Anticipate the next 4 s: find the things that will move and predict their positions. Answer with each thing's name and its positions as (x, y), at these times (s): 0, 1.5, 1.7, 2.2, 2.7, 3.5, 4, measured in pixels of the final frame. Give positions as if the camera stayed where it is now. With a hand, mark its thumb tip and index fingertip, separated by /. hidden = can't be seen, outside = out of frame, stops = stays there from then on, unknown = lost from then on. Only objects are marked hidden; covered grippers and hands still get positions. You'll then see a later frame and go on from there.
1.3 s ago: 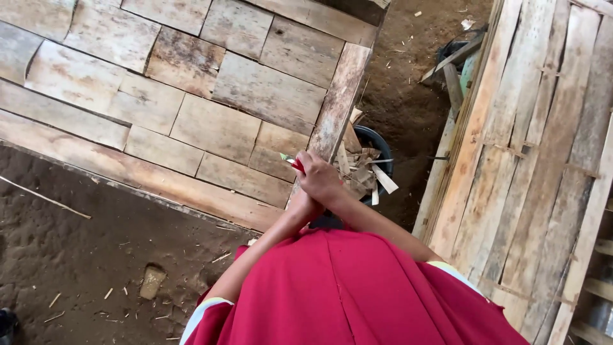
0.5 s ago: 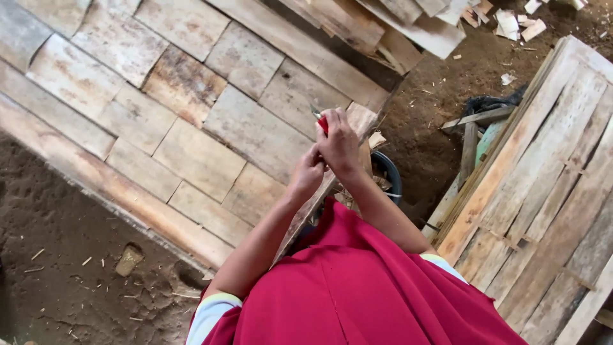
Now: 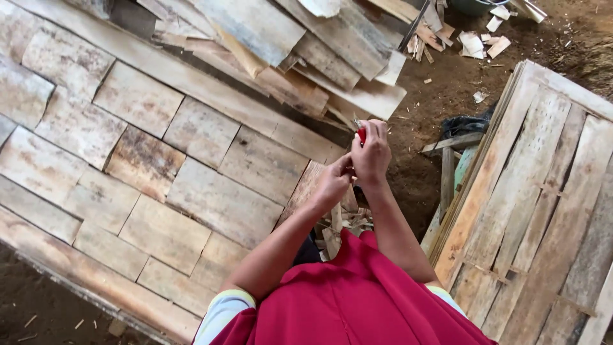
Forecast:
red utility knife: (361, 134) (468, 163) (436, 183) (396, 214) (370, 265) (342, 116) (354, 56)
long veneer strip with a dark spot: hidden (294, 102) (304, 117) (319, 165) (285, 199) (265, 89) (272, 48)
left hand: (351, 173)/(358, 150) (344, 141)/(344, 136) (339, 165)/(339, 164) (375, 240)/(375, 236) (318, 255)/(323, 245) (287, 126)/(262, 112) (284, 88)/(259, 81)
right hand: (356, 137)/(362, 125) (447, 162)/(450, 163) (425, 189)/(424, 192) (376, 215)/(385, 213) (347, 267)/(359, 263) (332, 118)/(340, 106) (346, 64)/(356, 47)

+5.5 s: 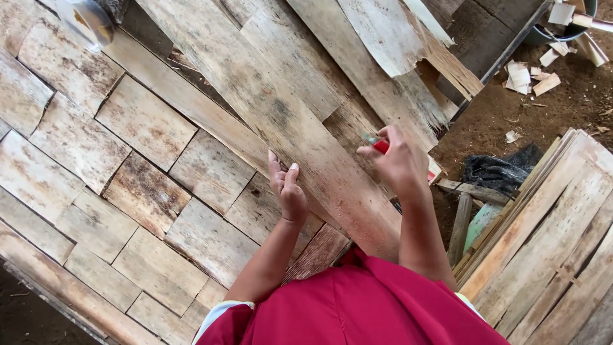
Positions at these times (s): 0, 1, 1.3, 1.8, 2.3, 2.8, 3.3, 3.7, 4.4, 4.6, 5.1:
red utility knife: (380, 146) (406, 138) (397, 132) (408, 145) (410, 128) (461, 148) (449, 150) (398, 197) (334, 257) outside outside
long veneer strip with a dark spot: (284, 120) (284, 121) (292, 118) (292, 114) (299, 108) (315, 101) (379, 196) stops
pale mottled veneer strip: (359, 62) (383, 60) (348, 64) (328, 85) (351, 76) (401, 71) (417, 77) (377, 101) (416, 149) (416, 149) hidden
wide veneer sheet with a frayed end: hidden hidden hidden hidden hidden (405, 142) (325, 91) (290, 112) (252, 213) (192, 307) outside
left hand: (294, 171)/(272, 152) (299, 171)/(274, 150) (307, 166)/(283, 145) (305, 165)/(284, 145) (309, 165)/(288, 143) (326, 153)/(301, 133) (328, 156)/(325, 140) (274, 148)/(265, 126) (241, 251)/(223, 229) (189, 322)/(135, 307) outside
right hand: (364, 152)/(380, 139) (403, 125)/(409, 117) (378, 130)/(389, 120) (383, 145)/(386, 134) (413, 119)/(410, 116) (441, 121)/(444, 123) (407, 143)/(413, 141) (348, 169)/(360, 159) (302, 265)/(308, 249) outside/(232, 344) outside

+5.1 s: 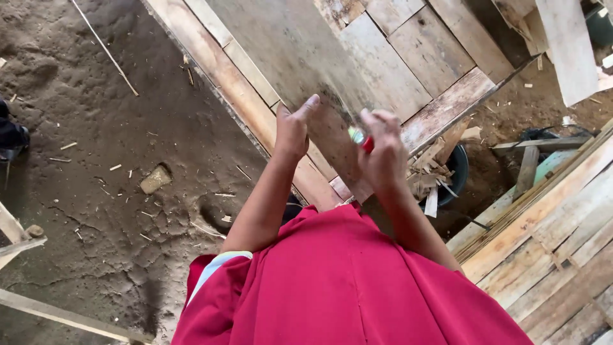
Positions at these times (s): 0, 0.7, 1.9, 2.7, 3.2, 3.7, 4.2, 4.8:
red utility knife: (366, 143) (250, 112) outside outside outside outside outside outside
wide veneer sheet with a frayed end: (297, 67) (201, 58) outside outside outside outside outside outside
left hand: (312, 99)/(302, 89) (161, 52)/(161, 41) outside outside outside outside outside outside
right hand: (368, 138)/(365, 111) (234, 108)/(255, 97) outside outside outside outside outside outside

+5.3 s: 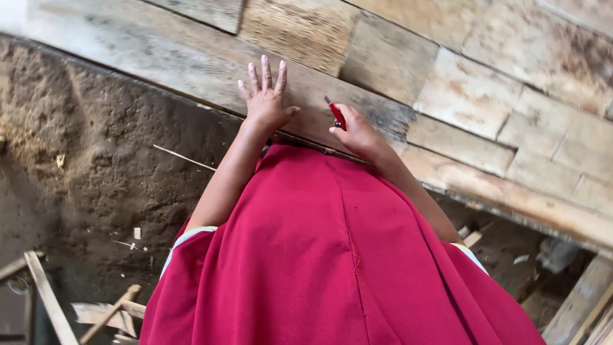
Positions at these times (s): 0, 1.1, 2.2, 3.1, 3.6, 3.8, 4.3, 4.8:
red utility knife: (337, 114) outside (48, 0) (82, 12) (100, 20) (106, 21) (109, 24) (140, 34)
wide veneer sheet with a frayed end: (211, 67) (187, 54) stops
left hand: (298, 111)/(283, 63) (185, 65)/(157, 40) (180, 62)/(136, 41) (184, 63)/(130, 38) (180, 65)/(126, 41) (181, 66)/(127, 41) (194, 70)/(147, 55) (187, 68)/(154, 54)
right hand: (331, 130)/(331, 107) (50, 10)/outside (65, 11)/(63, 1) (99, 24)/(98, 14) (114, 32)/(114, 21) (121, 37)/(120, 24) (123, 36)/(125, 27) (155, 46)/(155, 37)

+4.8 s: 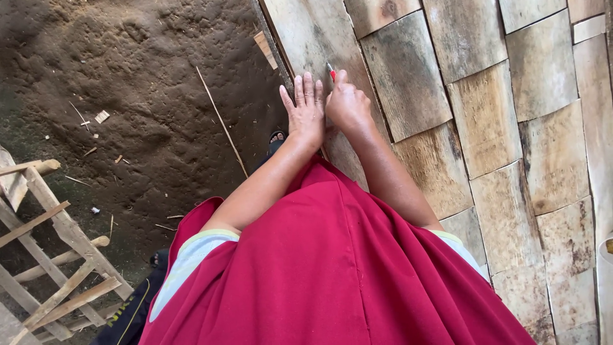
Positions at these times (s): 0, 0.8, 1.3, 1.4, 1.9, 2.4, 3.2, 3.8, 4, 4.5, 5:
red utility knife: (332, 74) (340, 92) (351, 121) (353, 121) (357, 133) (363, 143) (363, 136) (367, 150) (367, 152) (372, 163) (375, 172)
left hand: (329, 114)/(319, 83) (345, 151)/(331, 111) (340, 152)/(328, 110) (340, 154)/(328, 114) (340, 162)/(344, 140) (350, 179)/(344, 138) (345, 170)/(351, 143) (351, 183)/(346, 143) (363, 198)/(355, 164) (363, 196)/(359, 163) (359, 192)/(360, 163)
right hand: (334, 93)/(340, 85) (337, 111)/(347, 101) (352, 137)/(358, 129) (353, 137)/(359, 128) (359, 149)/(363, 140) (360, 158)/(369, 150) (363, 153)/(369, 143) (368, 166)/(372, 157) (367, 167)/(373, 157) (373, 178)/(381, 161) (377, 189)/(385, 170)

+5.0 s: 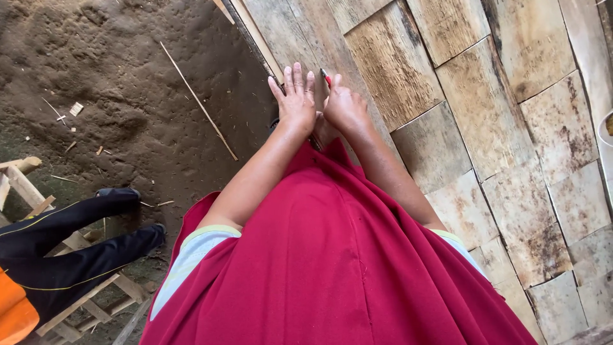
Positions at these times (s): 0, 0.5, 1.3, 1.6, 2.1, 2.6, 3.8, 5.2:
red utility knife: (328, 80) (330, 82) (345, 112) (347, 116) (358, 133) (357, 133) (371, 162) (399, 214)
left hand: (317, 109)/(311, 74) (339, 141)/(327, 103) (336, 136)/(327, 100) (334, 138)/(331, 110) (345, 149)/(333, 108) (346, 154)/(350, 111) (363, 170)/(361, 130) (375, 184)/(370, 143)
right hand: (331, 97)/(339, 78) (333, 100)/(342, 81) (337, 136)/(353, 120) (350, 129)/(355, 120) (359, 149)/(365, 142) (356, 151)/(364, 137) (377, 178)/(378, 171) (408, 230)/(404, 223)

